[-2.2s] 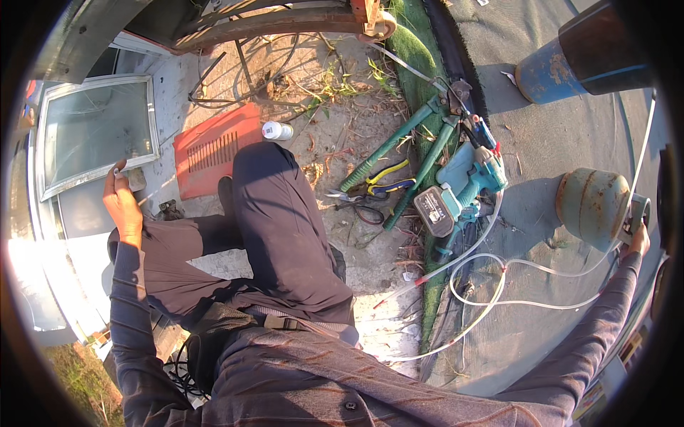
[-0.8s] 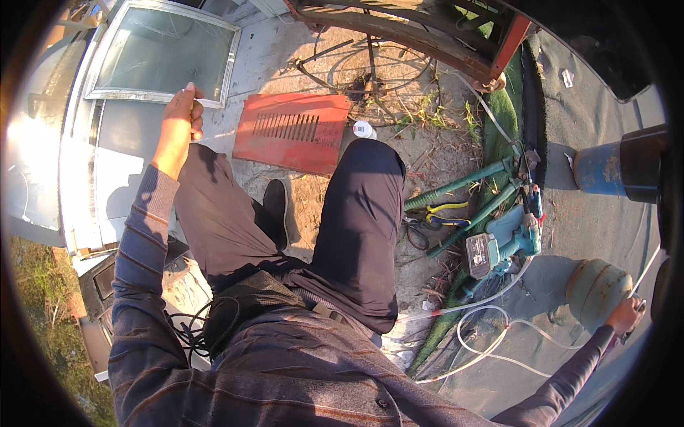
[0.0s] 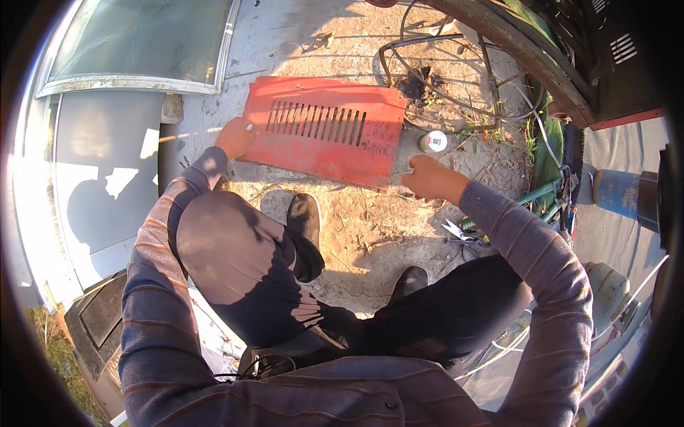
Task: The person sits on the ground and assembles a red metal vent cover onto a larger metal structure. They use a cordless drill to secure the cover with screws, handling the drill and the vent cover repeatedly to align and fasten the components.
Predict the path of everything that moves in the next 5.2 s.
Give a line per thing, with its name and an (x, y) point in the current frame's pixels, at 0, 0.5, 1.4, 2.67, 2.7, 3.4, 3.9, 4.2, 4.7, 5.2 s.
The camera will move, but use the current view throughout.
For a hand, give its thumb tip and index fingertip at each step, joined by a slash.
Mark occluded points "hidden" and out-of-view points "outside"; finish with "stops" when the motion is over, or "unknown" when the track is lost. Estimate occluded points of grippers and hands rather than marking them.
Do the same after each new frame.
red metal vent cover: (321, 128) (318, 128) (279, 72) (343, 70) (344, 70) (334, 69) (317, 58) (333, 54) (395, 19) (500, 8)
left hand: (255, 133)/(251, 132) (245, 119)/(243, 120) (239, 99)/(244, 102) (226, 51)/(231, 55) (226, 53)/(231, 57) (223, 64)/(228, 68) (219, 60)/(224, 65) (226, 53)/(232, 57) (227, 10)/(236, 10) outside
right hand: (401, 176)/(411, 175) (383, 153)/(386, 155) (363, 85)/(364, 78) (469, 167)/(473, 150) (469, 168)/(473, 153) (455, 167)/(467, 146) (448, 161)/(461, 133) (468, 162)/(481, 132) (539, 168)/(552, 148) (606, 155)/(615, 143)

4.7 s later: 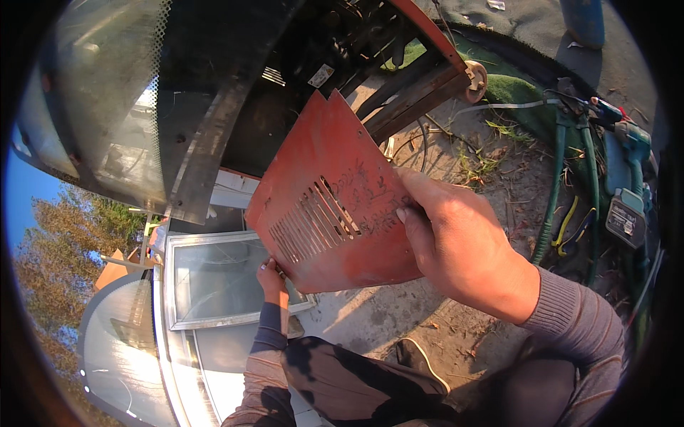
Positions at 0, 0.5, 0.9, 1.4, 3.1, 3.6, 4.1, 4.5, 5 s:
red metal vent cover: (326, 208) (334, 136) (336, 107) (334, 100) hidden (364, 83) (294, 128) (274, 185) hidden
left hand: (270, 258)/(275, 255) (255, 216)/(260, 210) (255, 187)/(258, 183) (254, 175)/(253, 174) unknown
right hand: (414, 216)/(407, 187) (445, 90)/(435, 63) (434, 38)/(441, 35) (424, 21)/(436, 25) (644, 277)/(642, 277) (635, 279)/(635, 277) (636, 273)/(635, 272) (581, 207)/(581, 199) (506, 243)/(507, 239)

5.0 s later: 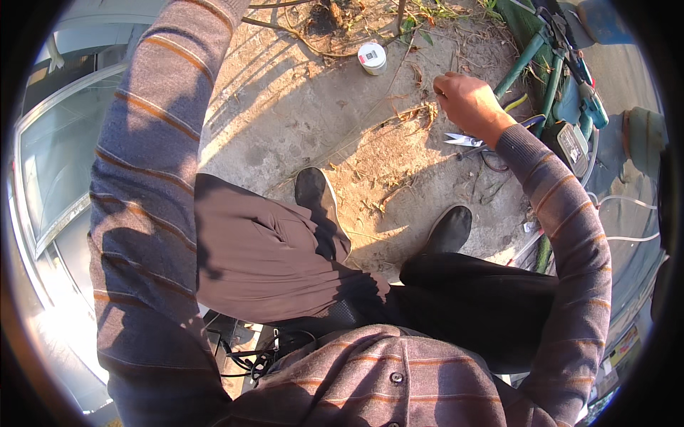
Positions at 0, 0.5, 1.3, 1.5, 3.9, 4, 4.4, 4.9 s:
right hand: (444, 95)/(446, 92) (468, 101)/(470, 99) (481, 70)/(486, 70) (471, 72)/(476, 72) (354, 165)/(348, 157) (353, 163)/(351, 160) (391, 175)/(376, 160) (469, 124)/(479, 115)

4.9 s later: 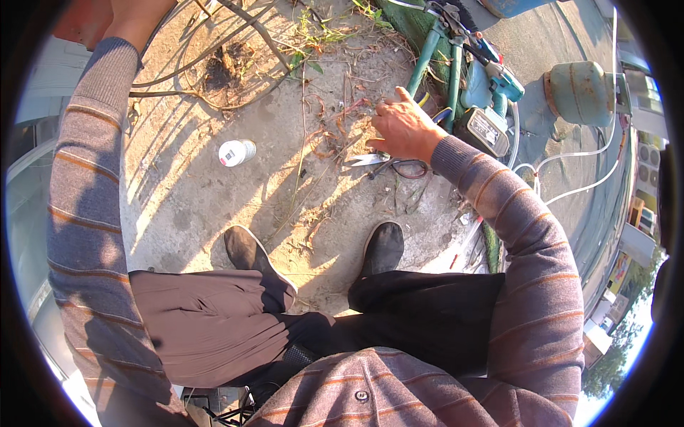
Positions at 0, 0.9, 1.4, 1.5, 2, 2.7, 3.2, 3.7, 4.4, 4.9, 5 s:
red metal vent cover: (83, 23) hidden outside outside outside outside outside outside outside hidden hidden
teal cordless drill with black chuck: hidden hidden (488, 143) (488, 143) (483, 152) (421, 215) stops
teal impact wrench with large battery: (495, 109) (495, 109) (531, 130) stops
green-handled bolt cutters: (441, 59) (441, 59) (486, 75) (493, 81) (533, 51) stops
small dark screw: hidden hidden hidden hidden hidden hidden (480, 144) (492, 124) hidden hidden hidden
right hand: (375, 140)/(384, 128) (463, 143)/(477, 101) (551, 173)/(551, 156) (549, 164)/(551, 152) (470, 175)/(491, 167) (433, 232)/(448, 215) (478, 149)/(481, 147) (508, 136)/(500, 121) unknown

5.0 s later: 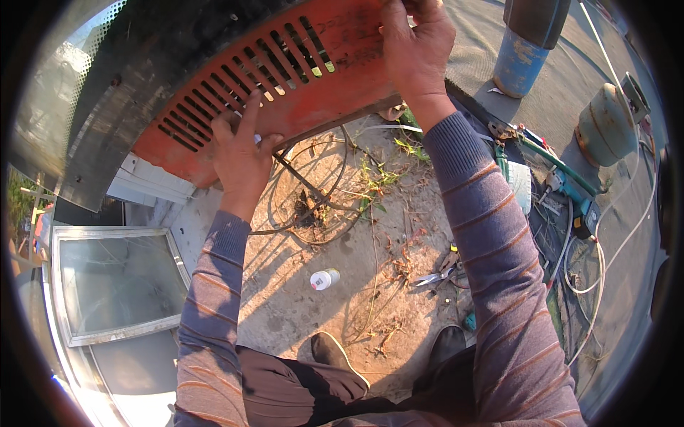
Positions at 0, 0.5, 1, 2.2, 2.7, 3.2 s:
red metal vent cover: (273, 83) (268, 88) (255, 107) (268, 100) stops
left hand: (278, 139)/(253, 93) (277, 139)/(254, 95) (219, 135)/(150, 140) (183, 136)/(158, 155) (173, 140)/(158, 156) (156, 140)/(152, 153)

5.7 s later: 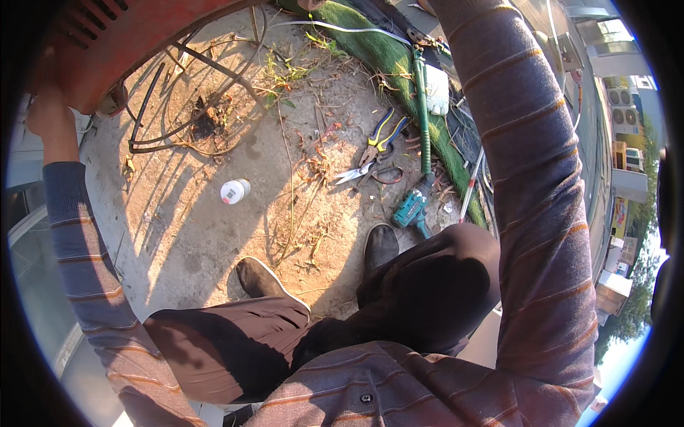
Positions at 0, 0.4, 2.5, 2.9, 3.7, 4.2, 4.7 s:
red metal vent cover: (123, 32) outside hidden outside outside stops
teal cordless drill with black chuck: (414, 208) (414, 208) (414, 206) (422, 204) outside outside outside
right hand: outside outside (412, 234)/(428, 207) (403, 224)/(426, 203) outside outside outside

